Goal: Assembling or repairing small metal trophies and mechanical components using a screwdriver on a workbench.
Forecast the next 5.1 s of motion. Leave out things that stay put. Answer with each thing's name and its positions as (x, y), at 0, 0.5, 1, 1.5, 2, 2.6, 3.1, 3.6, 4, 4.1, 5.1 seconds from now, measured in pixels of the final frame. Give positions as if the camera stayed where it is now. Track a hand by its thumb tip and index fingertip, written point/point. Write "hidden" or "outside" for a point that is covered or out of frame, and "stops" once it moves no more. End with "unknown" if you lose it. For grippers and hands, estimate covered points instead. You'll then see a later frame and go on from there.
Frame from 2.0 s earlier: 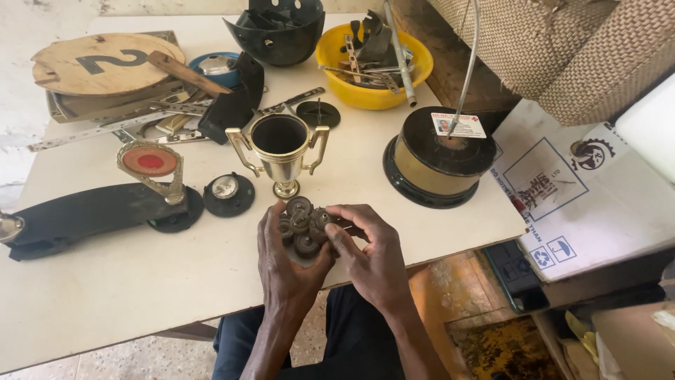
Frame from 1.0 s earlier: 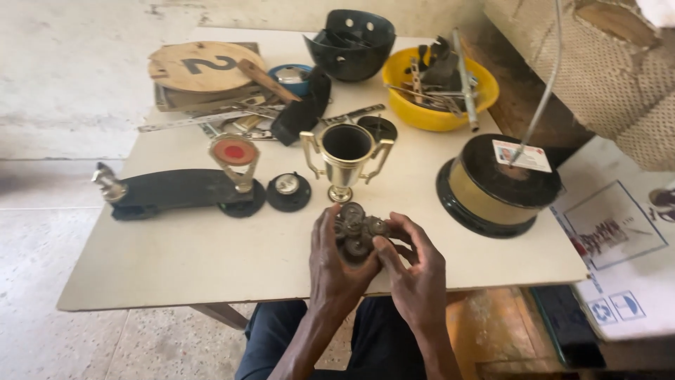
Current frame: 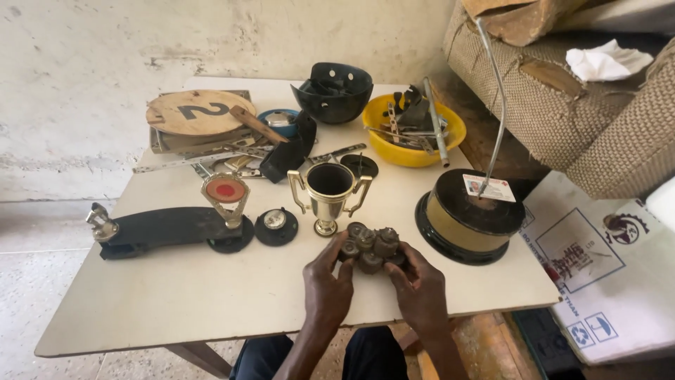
cluster of dark round metal parts: (371, 248) (378, 237) stops
flat black disc: (360, 166) (360, 166) (360, 166) (360, 166) (360, 166) (359, 166) (381, 178) (372, 179) (374, 192) stops
curved black plastic piece with jagged notch: (292, 150) (292, 150) (292, 150) (292, 150) (292, 150) (292, 150) (292, 150) (292, 150) (284, 159) (285, 159) (398, 109)
left hand: (350, 263)/(344, 232) (363, 257)/(351, 224) (358, 253)/(350, 227) (357, 255)/(348, 234) (355, 253)/(348, 234) (356, 253)/(351, 235) (356, 254)/(351, 237) (353, 256)/(348, 241) (354, 253)/(350, 239) (355, 253)/(349, 239) (340, 253)/(339, 244)
right hand: (388, 265)/(398, 240) (396, 251)/(404, 228) (394, 255)/(405, 225) (431, 232)/(425, 221) (362, 163)/(364, 143) (347, 185)/(354, 170) (385, 174)/(401, 184) (374, 172)/(387, 162) (281, 149)/(268, 136) (273, 155)/(259, 142) (415, 106)/(417, 108)

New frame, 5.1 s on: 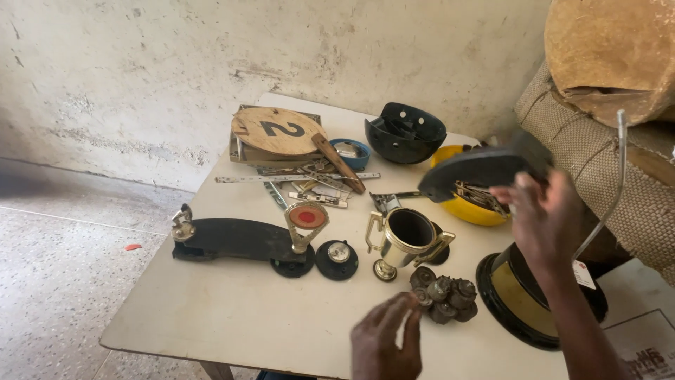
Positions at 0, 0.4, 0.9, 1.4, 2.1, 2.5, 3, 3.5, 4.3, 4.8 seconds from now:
curved black plastic piece with jagged notch: (487, 168) (539, 225) (548, 277) (582, 296) (615, 340) (585, 345) outside outside (567, 344) (572, 335)
wooden handle: (337, 163) (337, 163) (341, 165) (354, 119) (381, 370) outside outside outside outside outside
left hand: (418, 309)/(419, 299) (344, 125)/(354, 131) (325, 154)/(326, 154) (336, 127)/(331, 124) (370, 321)/(401, 314) (438, 315)/(470, 325) (457, 317)/(486, 336) outside outside outside
right hand: (521, 174)/(520, 176) (582, 257)/(577, 263) (615, 331)/(595, 325) outside/(621, 343) outside outside outside outside (586, 360)/(557, 356) (591, 352)/(566, 345)

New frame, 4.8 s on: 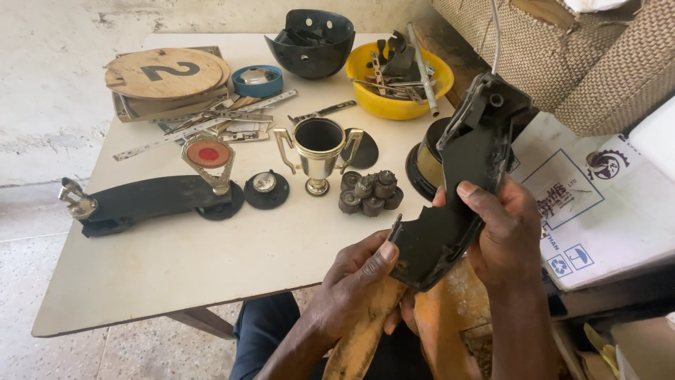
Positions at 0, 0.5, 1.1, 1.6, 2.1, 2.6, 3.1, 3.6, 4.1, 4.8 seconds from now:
curved black plastic piece with jagged notch: (467, 185) (447, 174) (413, 152) (349, 174) (273, 174) (273, 189) (276, 192) (266, 191) (265, 192) (269, 197)
wooden handle: (365, 330) (370, 319) (363, 318) (339, 318) (306, 300) (313, 311) hidden hidden hidden hidden
left hand: (396, 246)/(427, 248) (394, 238)/(411, 248) (384, 241)/(392, 236) (347, 265)/(349, 250) (306, 250)/(303, 236) (308, 259)/(302, 243) (311, 261)/(303, 246) (302, 257)/(296, 251) (301, 254)/(288, 244) (300, 260)/(287, 245)
right hand: (465, 188)/(450, 191) (444, 180)/(432, 187) (400, 209)/(397, 188) (346, 249)/(339, 237) (307, 240)/(291, 228) (313, 251)/(297, 237) (323, 251)/(300, 255) (318, 258)/(307, 249) (393, 177)/(380, 179) (382, 82)/(384, 86)

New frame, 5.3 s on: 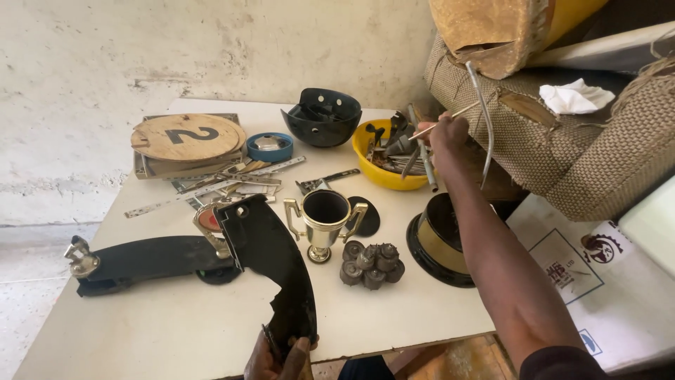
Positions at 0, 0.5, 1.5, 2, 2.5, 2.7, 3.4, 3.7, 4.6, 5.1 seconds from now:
curved black plastic piece with jagged notch: (278, 264) (278, 260) (272, 264) (279, 262) (281, 259) (292, 255) (198, 302) (182, 317) (209, 327) (203, 332)
wooden handle: hidden hidden outside outside outside outside outside outside (335, 338) (335, 341)
long screwdriver with black handle: (443, 120) (426, 143) (397, 296) outside outside outside (372, 348) (366, 353) (333, 311) (320, 305)
narrow brass strip: (410, 163) (397, 214) stops
left hand: (303, 337)/(293, 319) (306, 334)/(295, 316) (298, 344)/(297, 321) (297, 344)/(300, 322) (300, 340)/(300, 323) (303, 337)/(302, 326) (268, 358)/(266, 341) (249, 357)/(239, 362) (281, 330)/(292, 333) (283, 336)/(293, 335)
right hand: (447, 117)/(437, 119) (429, 144)/(430, 135) unknown

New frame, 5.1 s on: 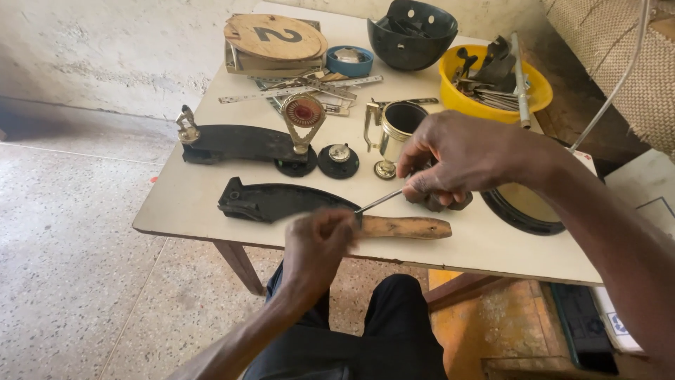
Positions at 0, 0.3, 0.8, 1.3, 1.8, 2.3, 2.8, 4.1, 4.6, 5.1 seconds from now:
curved black plastic piece with jagged notch: (285, 201) (286, 198) (284, 200) (285, 199) (288, 200) (291, 197) (297, 190) stops
long screwdriver with black handle: (395, 194) (389, 188) (366, 152) (365, 158) (359, 172) (371, 163) (379, 161) (382, 164) (377, 167) (377, 161)
left hand: (351, 221)/(358, 224) (359, 210)/(371, 199) (360, 205)/(356, 212) (361, 205)/(354, 218) (362, 215)/(355, 217) (366, 212)/(359, 215) (369, 211)/(361, 212) (374, 218)/(365, 207) stops
right hand: (408, 193)/(403, 193) (393, 178)/(400, 186) (335, 114)/(352, 118) (352, 121)/(347, 105) (340, 143)/(329, 123) (355, 132)/(349, 115) (373, 120)/(355, 99) (378, 130)/(373, 124) (354, 134)/(395, 125) (375, 134)/(386, 121)

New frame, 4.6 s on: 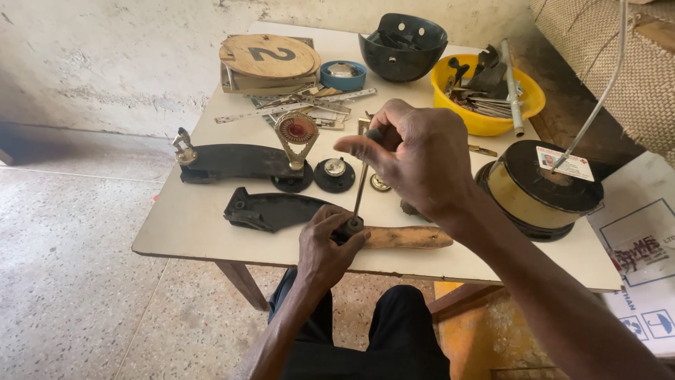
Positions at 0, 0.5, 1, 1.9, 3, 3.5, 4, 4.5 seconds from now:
wooden handle: (406, 236) (405, 237) (407, 236) (391, 236) (394, 236) (398, 236) (393, 237) (378, 240)
long screwdriver with black handle: (362, 182) (360, 176) (374, 177) (377, 180) (376, 176) (366, 177) (381, 182) (386, 186)
right hand: (337, 150)/(378, 139) (358, 149)/(367, 136) (364, 144)/(348, 123) (353, 151)/(383, 143) (363, 150)/(357, 129) (355, 159)/(355, 140) (373, 160)/(351, 133) (361, 157)/(369, 129)

